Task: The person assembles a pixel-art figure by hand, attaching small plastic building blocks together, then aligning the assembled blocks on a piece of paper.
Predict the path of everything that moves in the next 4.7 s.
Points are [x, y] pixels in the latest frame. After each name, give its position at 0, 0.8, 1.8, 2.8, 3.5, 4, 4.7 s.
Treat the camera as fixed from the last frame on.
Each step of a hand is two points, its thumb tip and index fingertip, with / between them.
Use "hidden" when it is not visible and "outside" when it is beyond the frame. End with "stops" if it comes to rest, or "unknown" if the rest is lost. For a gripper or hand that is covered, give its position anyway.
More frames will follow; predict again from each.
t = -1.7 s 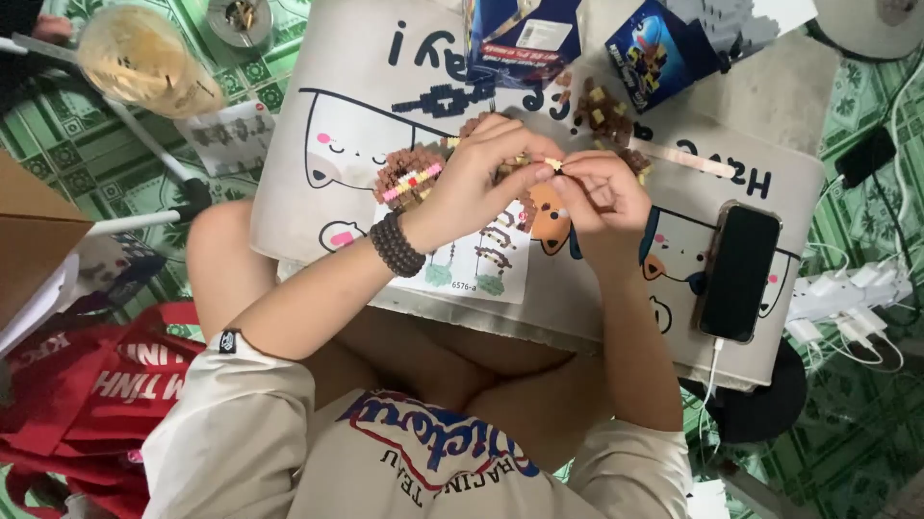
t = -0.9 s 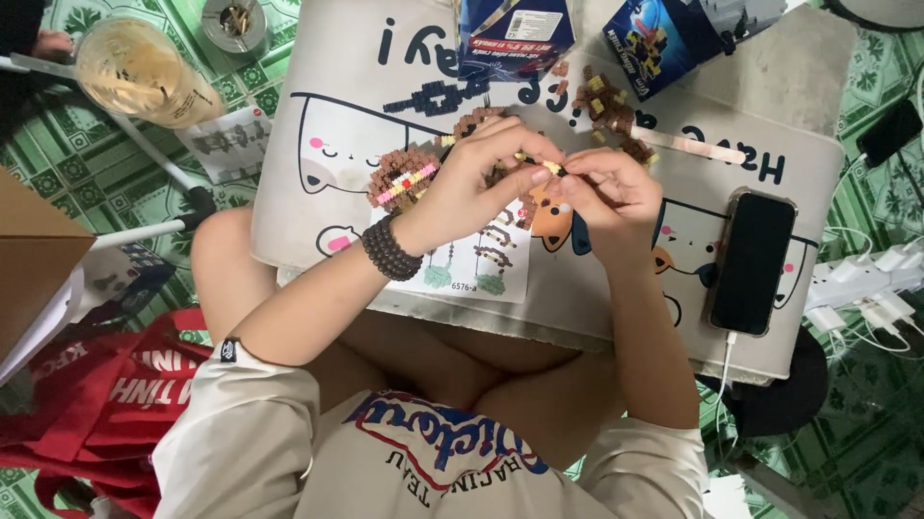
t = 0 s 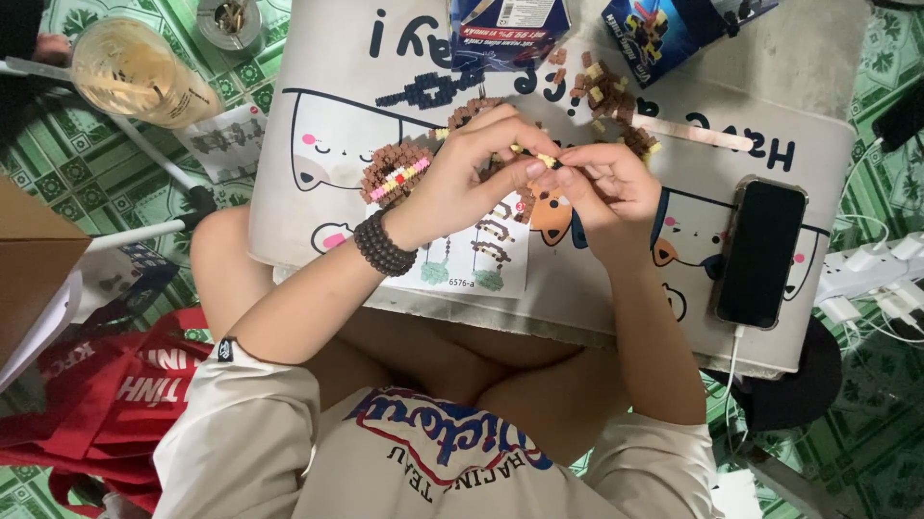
left hand: [545, 164]/[559, 151] [540, 160]/[555, 152] [540, 158]/[552, 154] [542, 161]/[553, 154] [542, 163]/[549, 158] [534, 163]/[547, 159] [540, 163]/[540, 159]

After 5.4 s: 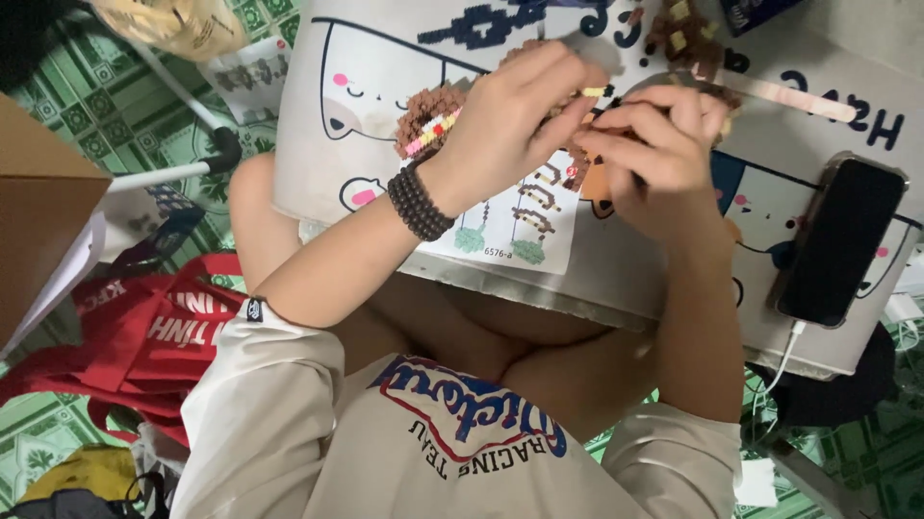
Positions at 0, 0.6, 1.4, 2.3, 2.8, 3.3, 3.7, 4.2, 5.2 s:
yellow and black block strip: [593, 92] [595, 104] [591, 71] [608, 112] [613, 116] [610, 114] [611, 115] [608, 114] [609, 108]
left hand: [586, 92]/[594, 88] [587, 107]/[597, 94] [582, 74]/[602, 67] [605, 118]/[620, 107] [609, 120]/[621, 121] [608, 115]/[618, 113] [611, 116]/[620, 114] [611, 115]/[616, 117] [607, 109]/[608, 112]
right hand: [619, 130]/[579, 144] [612, 112]/[614, 99] [718, 122]/[692, 117] [636, 135]/[635, 127] [637, 124]/[632, 120] [634, 122]/[628, 118] [633, 121]/[630, 123] [630, 120]/[626, 122] [610, 123]/[623, 115]

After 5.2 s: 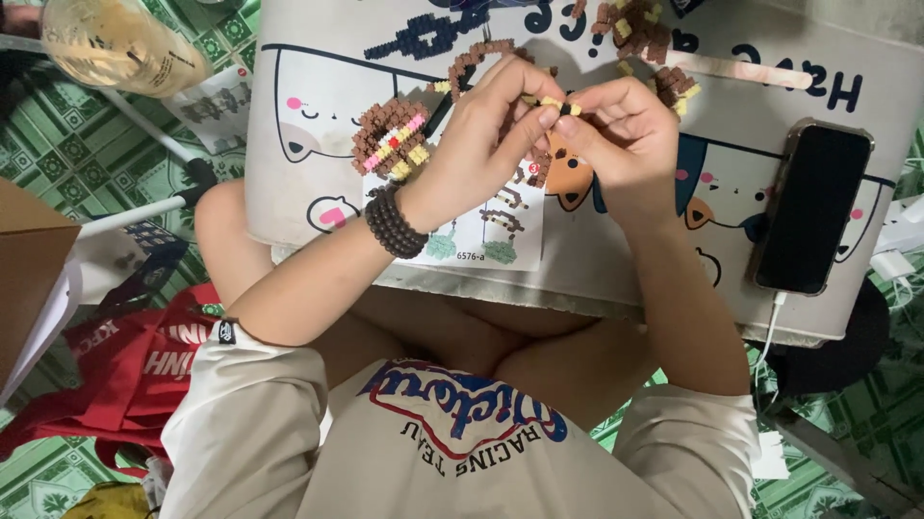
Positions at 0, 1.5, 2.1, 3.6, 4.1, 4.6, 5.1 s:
yellow and black block strip: [556, 104] [555, 103] [536, 80] [565, 112] [565, 116] [562, 117] [548, 109]
small yellow block: [576, 110] [574, 109] [554, 81] hidden hidden hidden hidden
small yellow block: [623, 69] [623, 69] [623, 69] [574, 112] [572, 118] stops
left hand: [550, 106]/[554, 109] [558, 107]/[559, 108] [537, 85]/[537, 80] [556, 120]/[579, 99] [558, 126]/[578, 103] [558, 124]/[580, 107] [553, 112]/[570, 108]
right hand: [562, 118]/[574, 109] [611, 106]/[604, 94] [647, 75]/[636, 74] [585, 112]/[579, 103] [584, 115]/[576, 111] stops

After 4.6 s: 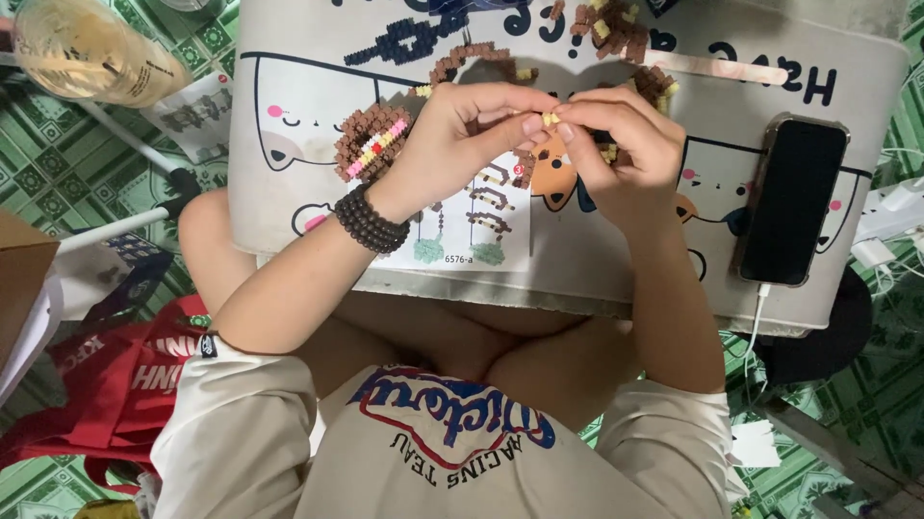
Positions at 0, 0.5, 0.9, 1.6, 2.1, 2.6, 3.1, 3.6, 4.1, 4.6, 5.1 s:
yellow and black block strip: [546, 118] [531, 111] [531, 111] [523, 108] [511, 79] [510, 91] [519, 102] [526, 114] [529, 117] stops
small black block: hidden hidden hidden hidden hidden hidden [559, 101] [557, 114] stops
left hand: [542, 126]/[563, 108] [536, 114]/[553, 110] [542, 117]/[554, 94] [533, 109]/[537, 108] [506, 76]/[524, 64] [526, 94]/[542, 68] [535, 106]/[553, 94] [543, 123]/[555, 104] [545, 127]/[557, 114] stops
right hand: [566, 119]/[559, 114] [561, 119]/[563, 115] [561, 113]/[561, 110] [642, 79]/[626, 85] [600, 86]/[594, 89] [552, 97]/[549, 99] [569, 103]/[564, 95] [565, 115]/[563, 111] [571, 118]/[572, 113] [573, 119]/[577, 106] [575, 118]/[570, 110]

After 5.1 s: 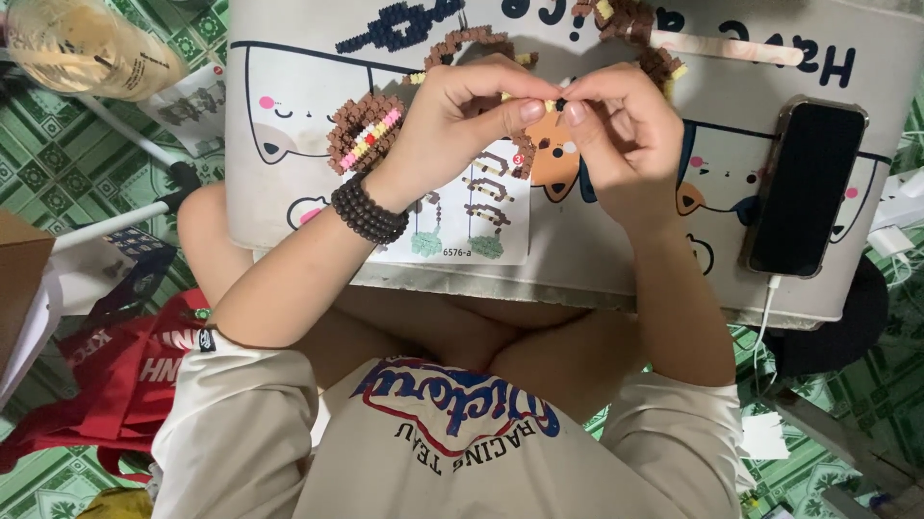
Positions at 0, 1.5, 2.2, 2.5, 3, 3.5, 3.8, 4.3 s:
yellow and black block strip: [530, 101] [526, 103] [517, 104] [520, 103] [528, 113] [519, 89] [514, 82] [505, 77]
small black block: [560, 104] [557, 108] [547, 110] [552, 107] [547, 99] [542, 89] [539, 84] [532, 77]
left hand: [542, 111]/[558, 96] [540, 109]/[558, 101] [536, 107]/[550, 107] [539, 106]/[551, 100] [549, 114]/[552, 110] [534, 96]/[538, 80] [530, 94]/[539, 77] [522, 83]/[531, 73]
right hand: [574, 104]/[568, 96] [567, 109]/[570, 102] [557, 113]/[562, 109] [564, 110]/[568, 96] [560, 109]/[572, 78] [585, 83]/[580, 82] [604, 70]/[592, 69] [563, 96]/[562, 103]

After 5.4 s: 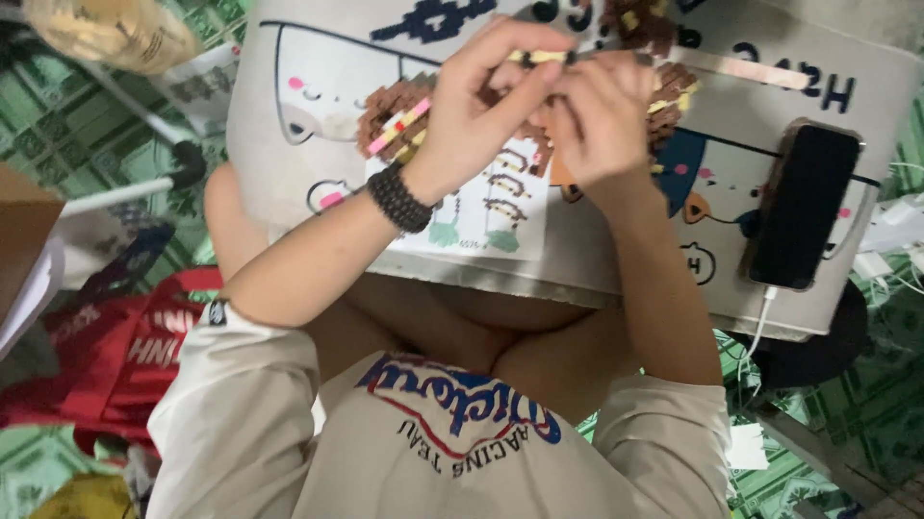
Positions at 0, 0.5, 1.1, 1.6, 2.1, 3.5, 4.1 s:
yellow and black block strip: [541, 56] [552, 75] [556, 86] [556, 88] [555, 95] stops
small black block: [570, 58] [577, 83] [575, 90] [577, 93] [574, 102] [571, 94] hidden
small yellow block: hidden [585, 86] [587, 92] [587, 97] [584, 104] [581, 96] [573, 100]
left hand: [550, 65]/[567, 48] [562, 91]/[582, 74] [566, 98]/[583, 81] [567, 103]/[590, 84] [566, 99]/[589, 76] [560, 96]/[574, 85] [557, 104]/[573, 92]
right hand: [557, 98]/[548, 94] [600, 87]/[591, 79] [601, 93]/[595, 84] [596, 98]/[609, 83] [597, 103]/[607, 69] [590, 99]/[598, 59] [589, 104]/[596, 77]

